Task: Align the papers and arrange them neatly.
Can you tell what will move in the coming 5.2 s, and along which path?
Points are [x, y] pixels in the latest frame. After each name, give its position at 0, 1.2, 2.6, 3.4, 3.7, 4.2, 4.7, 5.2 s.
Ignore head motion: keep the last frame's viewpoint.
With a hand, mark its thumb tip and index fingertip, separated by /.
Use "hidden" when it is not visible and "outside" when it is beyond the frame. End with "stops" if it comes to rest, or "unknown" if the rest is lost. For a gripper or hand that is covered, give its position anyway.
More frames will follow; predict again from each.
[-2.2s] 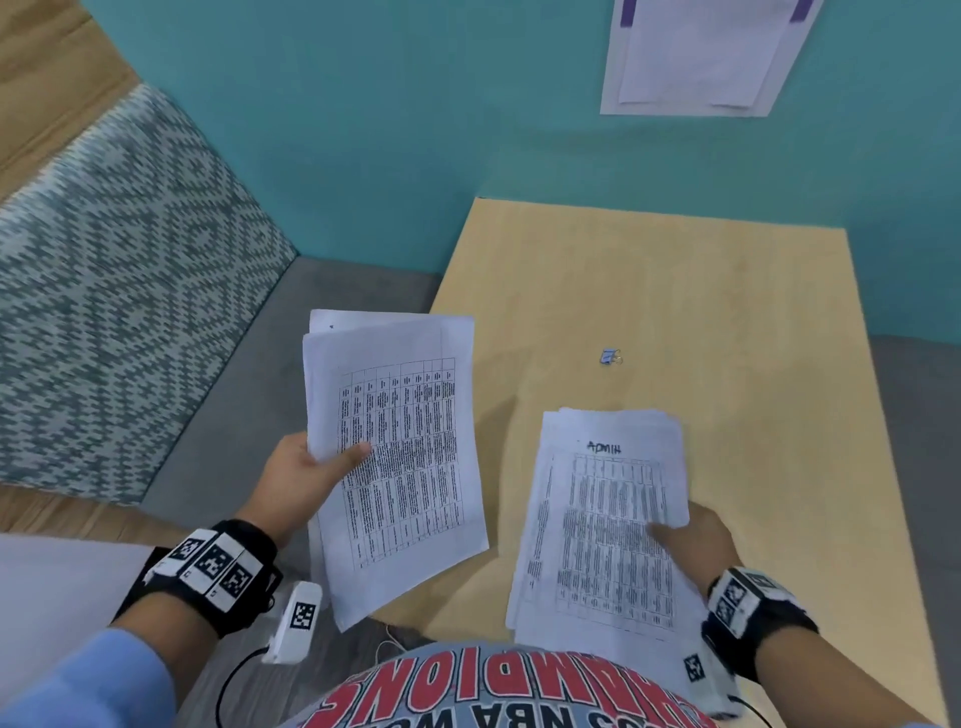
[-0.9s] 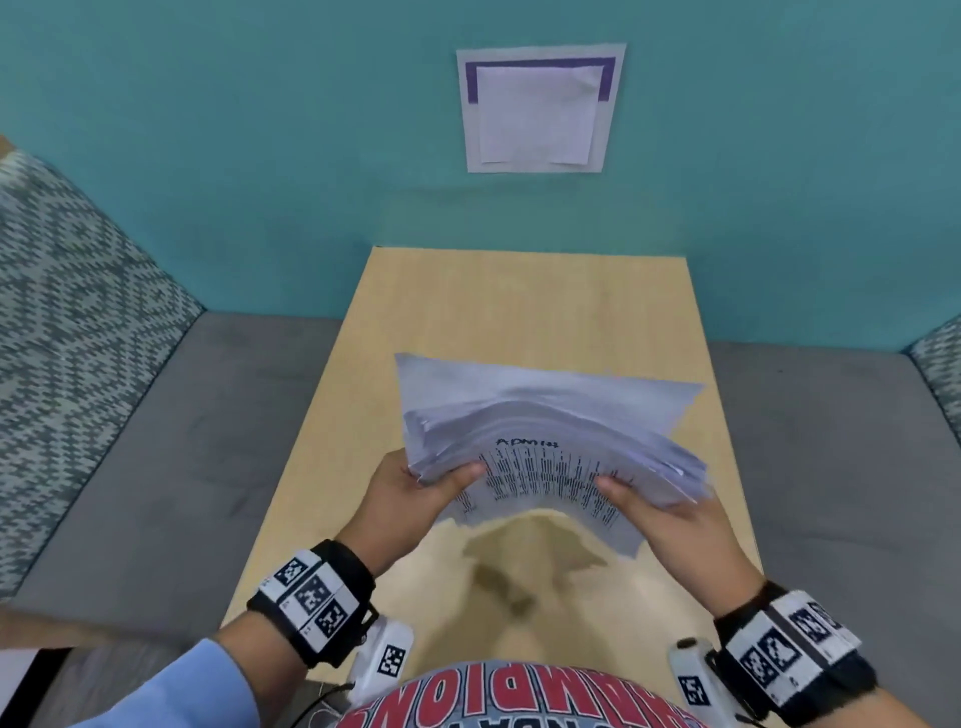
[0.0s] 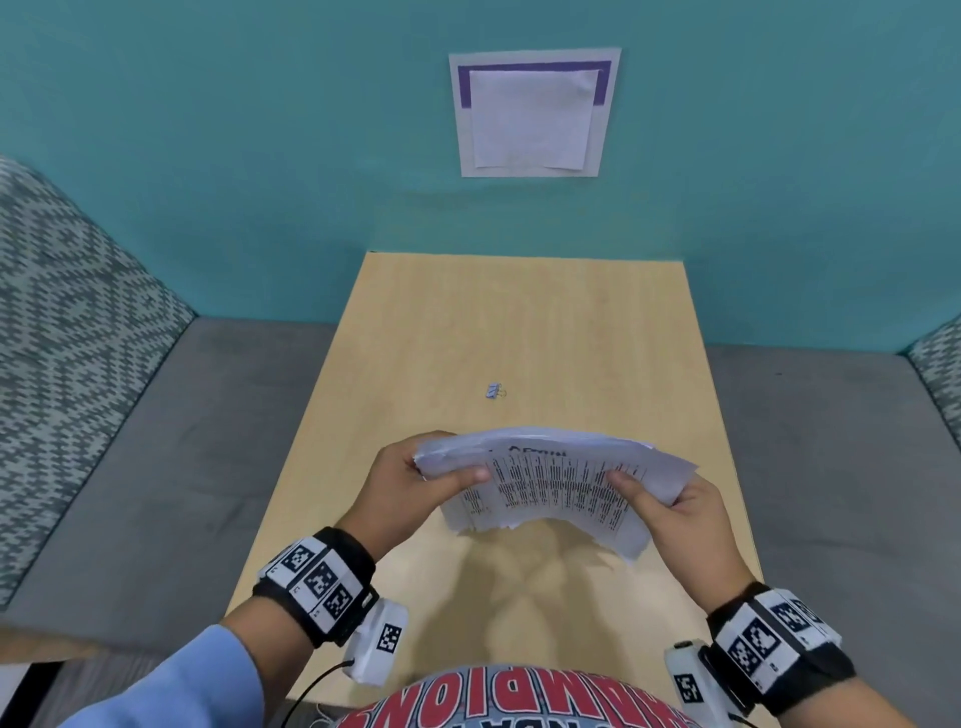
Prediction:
stack of printed papers marked ADMIN: [551, 483] [564, 472] [551, 439] [546, 454] [540, 478] [544, 484] [547, 492] [516, 492]
left hand: [478, 474]/[475, 454] [473, 455]/[472, 447] [434, 453]/[440, 430] [442, 454]/[451, 452] [453, 488]/[455, 481] [449, 491]/[459, 482] [444, 496]/[447, 486] [482, 449]/[499, 449]
right hand: [620, 478]/[616, 465] [626, 474]/[630, 457] [651, 459]/[648, 455] [645, 468]/[642, 464] [628, 508]/[626, 491] [634, 508]/[628, 501] [645, 518]/[645, 500] [527, 480]/[506, 433]

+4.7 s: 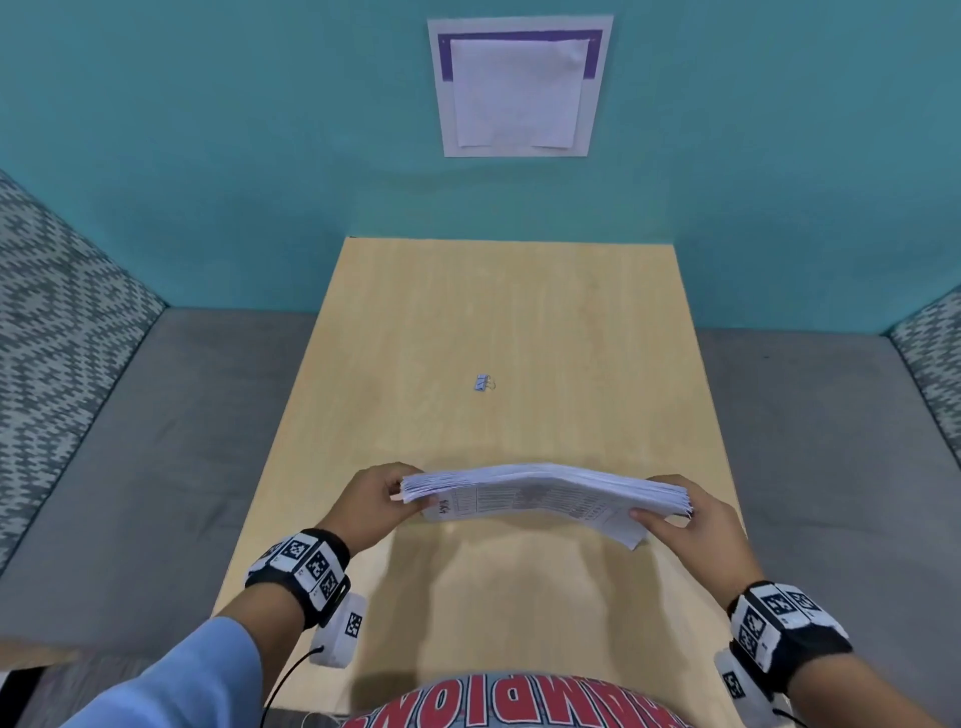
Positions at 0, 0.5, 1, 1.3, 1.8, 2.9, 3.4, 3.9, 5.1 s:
stack of printed papers marked ADMIN: [541, 492] [509, 500] [532, 498] [524, 490] [518, 495] [524, 482] [519, 479] [512, 490] [520, 472]
left hand: [433, 499]/[436, 489] [473, 457]/[491, 455] [476, 490]/[463, 476] [486, 462]/[494, 460] [482, 460]/[484, 459] [473, 448]/[485, 434] [433, 427]/[440, 412] [418, 416]/[428, 415] [495, 481]/[488, 461]
right hand: [640, 516]/[641, 499] [521, 486]/[498, 436] [590, 482]/[578, 468] [571, 471]/[561, 458] [567, 475]/[556, 467] [594, 468]/[569, 452] [601, 448]/[567, 454] [587, 435]/[559, 448] [562, 479]/[567, 495]

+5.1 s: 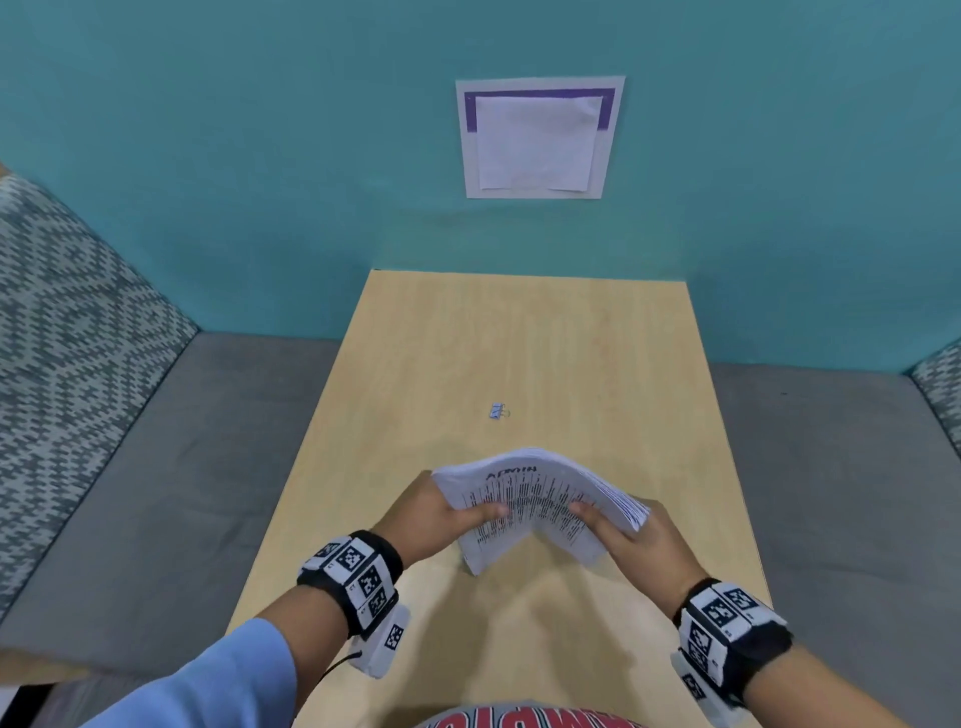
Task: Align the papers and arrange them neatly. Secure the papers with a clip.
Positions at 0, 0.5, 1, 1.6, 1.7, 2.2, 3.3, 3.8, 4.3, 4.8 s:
stack of printed papers marked ADMIN: [533, 497] [529, 509] [421, 512] [289, 465] [291, 461] [347, 475] [478, 554] [465, 589] [470, 579] [471, 589]
small blue binder clip: [497, 411] [497, 411] [497, 411] [483, 408] [488, 412] [525, 483] [571, 470] [494, 488] [507, 486] [519, 488]
left hand: [509, 504]/[502, 485] [463, 454]/[468, 442] [383, 448]/[390, 450] [234, 452]/[255, 444] [239, 444]/[259, 440] [310, 433]/[321, 430] [457, 470]/[461, 476] [452, 485]/[462, 488] [461, 479]/[471, 479] [472, 483]/[485, 483]
right hand: [574, 505]/[579, 522] [579, 496]/[579, 519] [540, 525]/[534, 518] [494, 398]/[495, 415] [500, 405]/[499, 415] [533, 488]/[536, 483] [592, 478]/[583, 436] [499, 511]/[503, 451] [508, 509]/[516, 466] [529, 493]/[531, 477]

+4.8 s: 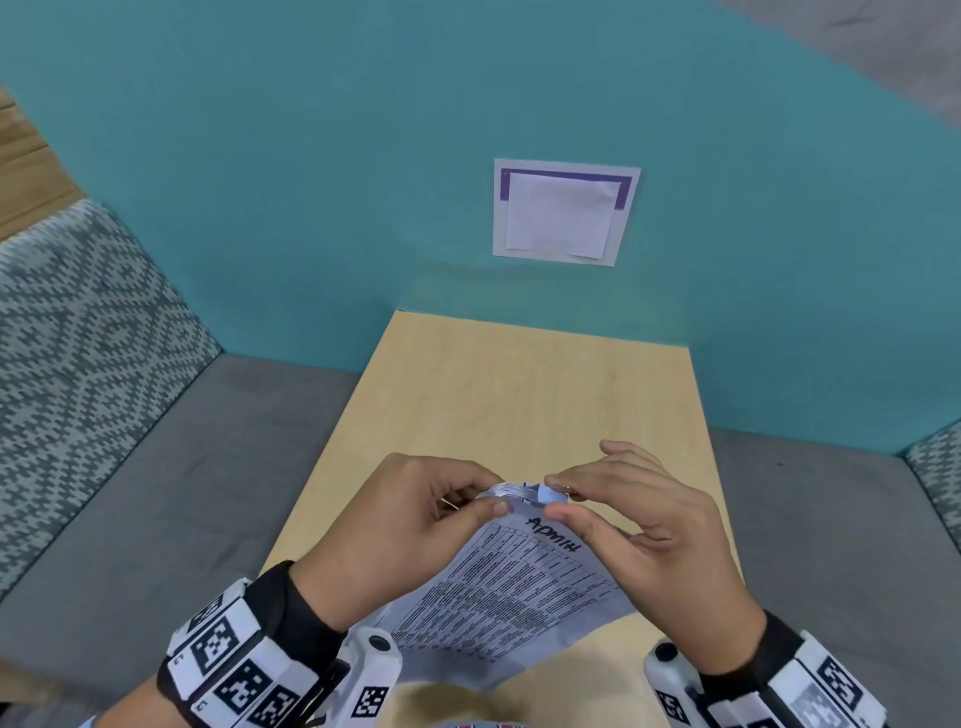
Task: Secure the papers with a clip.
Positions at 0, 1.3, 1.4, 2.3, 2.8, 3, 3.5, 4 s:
stack of printed papers marked ADMIN: [493, 593] [499, 583] [502, 579] [501, 595] [540, 502] [535, 520] [529, 523] [518, 520]
small blue binder clip: [550, 494] [528, 473] [523, 471] [523, 475] [481, 416] [466, 370] [501, 414] [498, 420]
left hand: [497, 500]/[509, 502] [495, 487]/[506, 483] [496, 485]/[506, 481] [495, 474]/[500, 479] [458, 432]/[462, 437] [449, 389]/[458, 396] [474, 555]/[473, 530] [467, 568]/[468, 524]
right hand: [550, 509]/[551, 497] [522, 491]/[510, 445] [518, 489]/[503, 460] [513, 491]/[516, 493] [646, 520]/[639, 489] [589, 553]/[577, 521] [579, 555]/[572, 527] [564, 584]/[562, 553]

